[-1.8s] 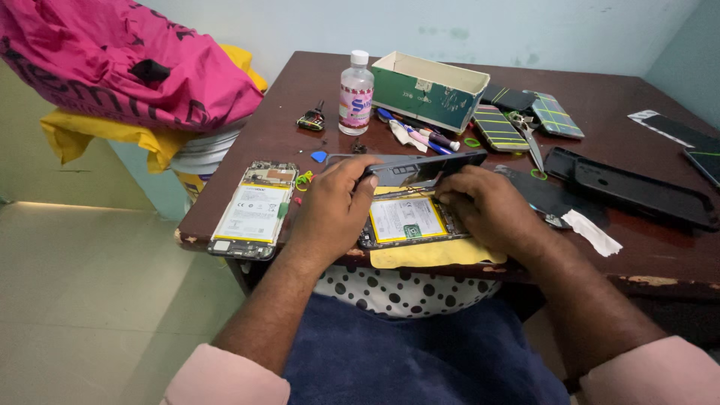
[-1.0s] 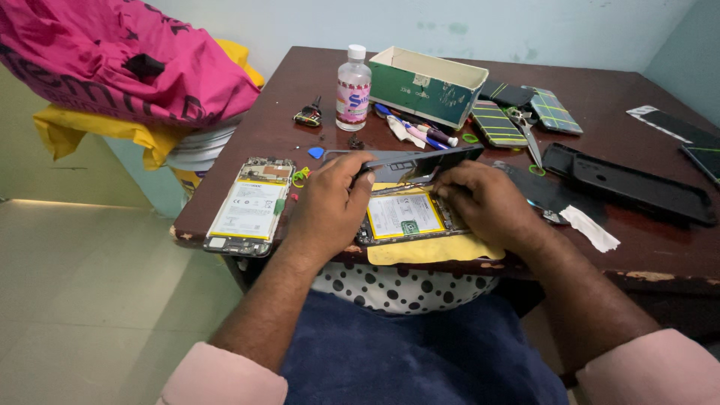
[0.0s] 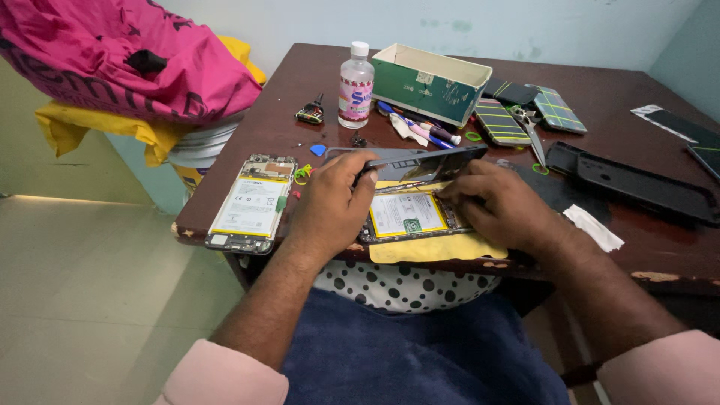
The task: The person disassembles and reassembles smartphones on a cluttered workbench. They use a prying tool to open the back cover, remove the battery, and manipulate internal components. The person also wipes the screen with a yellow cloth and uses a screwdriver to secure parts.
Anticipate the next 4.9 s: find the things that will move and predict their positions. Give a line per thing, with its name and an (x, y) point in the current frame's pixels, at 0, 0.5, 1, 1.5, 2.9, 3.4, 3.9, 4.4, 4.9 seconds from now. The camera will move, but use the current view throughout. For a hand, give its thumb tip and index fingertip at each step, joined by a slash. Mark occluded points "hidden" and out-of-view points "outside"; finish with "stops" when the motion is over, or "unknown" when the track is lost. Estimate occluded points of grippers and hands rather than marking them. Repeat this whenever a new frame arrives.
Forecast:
right hand: (459, 206)/(444, 198) (456, 212)/(443, 201) (445, 199)/(444, 195) (445, 195)/(442, 187) (460, 207)/(444, 198) (454, 203)/(444, 195) (443, 197)/(443, 192) stops

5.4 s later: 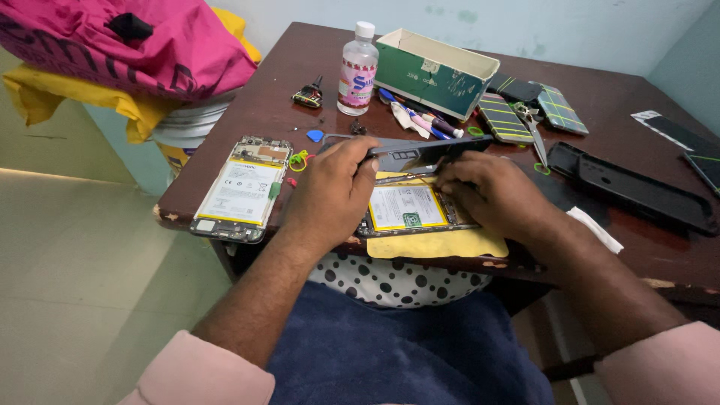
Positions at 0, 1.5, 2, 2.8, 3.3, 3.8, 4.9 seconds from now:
black phone midframe: (424, 155) (432, 167) (428, 183) (426, 177) (427, 174) (419, 198) (416, 198)
left hand: (375, 161)/(376, 143) (373, 175)/(375, 160) (380, 194)/(385, 170) (382, 174)/(380, 163) (382, 177)/(379, 166) (408, 234)/(400, 168) (407, 237)/(393, 174)
right hand: (450, 193)/(442, 184) (501, 185)/(504, 162) (490, 194)/(491, 176) (479, 204)/(480, 196) (488, 191)/(489, 178) (496, 211)/(493, 197) (478, 203)/(468, 163)

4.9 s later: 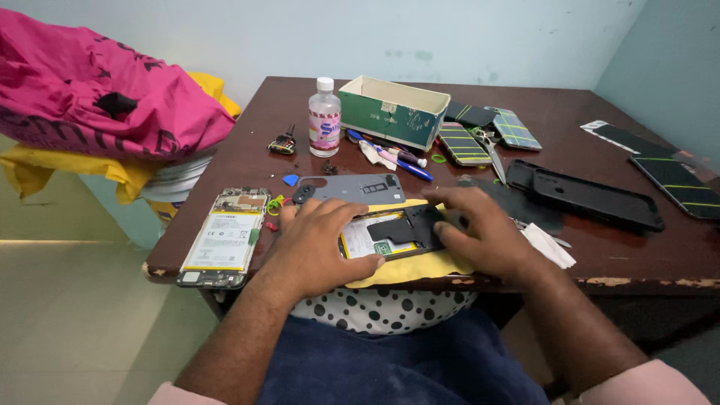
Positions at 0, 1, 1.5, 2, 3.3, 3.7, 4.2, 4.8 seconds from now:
right hand: (443, 229)/(429, 193) (450, 245)/(414, 200) (444, 250)/(409, 220) (444, 247)/(406, 207) (438, 254)/(421, 207) (440, 254)/(419, 208) (437, 256)/(414, 209) (440, 255)/(415, 204)

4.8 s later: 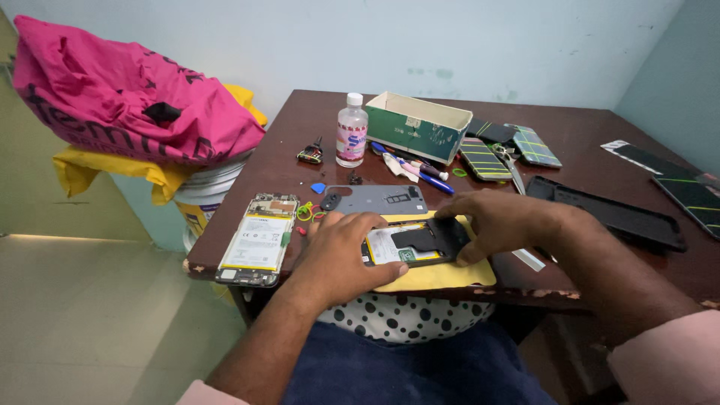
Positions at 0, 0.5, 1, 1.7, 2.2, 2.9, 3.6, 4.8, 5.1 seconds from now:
black phone midframe: (412, 242) (412, 239) (408, 224) (413, 213) (409, 210) (388, 185) (366, 168) (406, 217) (442, 176)
opened phone with square green battery sticker: (411, 246) (411, 246) (411, 246) (411, 246) (411, 246) (405, 255) (405, 250) (522, 195) (522, 195)
left hand: (404, 275)/(383, 229) (402, 258)/(379, 243) (393, 227)/(365, 199) (366, 223)/(365, 198) (364, 225)/(358, 197) (342, 210)/(343, 199) (323, 201)/(326, 194) (359, 220)/(366, 204) (321, 231)/(292, 182)
right hand: (462, 267)/(437, 216) (463, 268)/(447, 234) (469, 233)/(483, 202) (439, 238)/(441, 231) (439, 239)/(434, 238) (418, 279)/(419, 228) (426, 280)/(427, 221) (464, 203)/(460, 188) (493, 196)/(491, 192)

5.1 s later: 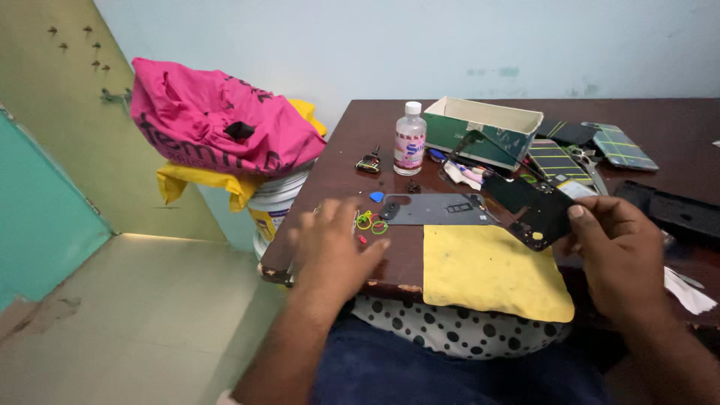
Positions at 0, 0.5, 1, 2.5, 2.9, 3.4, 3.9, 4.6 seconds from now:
black phone midframe: (513, 188) (519, 185) (524, 177) (488, 229) (487, 230) (485, 228) (492, 230) (489, 232)
opened phone with green battery pull tab: (323, 250) (325, 245) (348, 231) (486, 281) stops
left hand: (384, 244)/(357, 196) (331, 287)/(294, 229) (342, 284)/(320, 203) (443, 235)/(437, 234) (445, 236)/(436, 236) (443, 235)/(435, 235) (447, 241)/(439, 234) (447, 244)/(439, 238)
right hand: (574, 210)/(572, 206) (582, 211)/(578, 208) (584, 210)/(583, 207) (526, 248)/(525, 232) (517, 253)/(518, 239) (516, 254)/(520, 237) (517, 258)/(516, 242) (521, 259)/(510, 247)

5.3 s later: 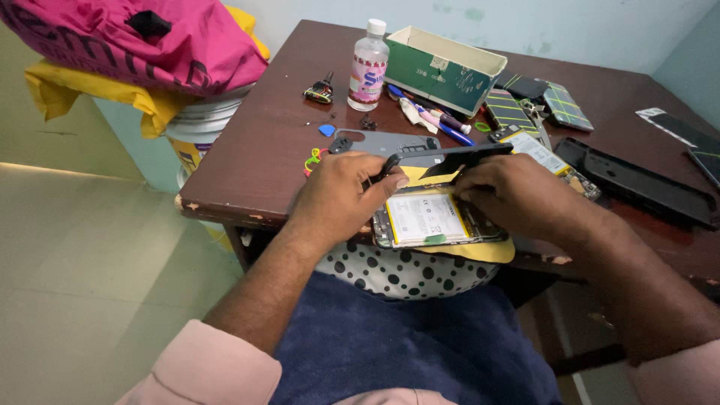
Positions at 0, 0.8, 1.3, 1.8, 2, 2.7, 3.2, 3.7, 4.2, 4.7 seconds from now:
right hand: (465, 199)/(453, 190) (477, 210)/(456, 194) (469, 215)/(457, 201) (465, 205)/(461, 198) (465, 201)/(457, 190) (466, 204)/(457, 193) (473, 213)/(463, 199) (475, 220)/(461, 201) (476, 215)/(461, 202) (462, 202)/(456, 191)

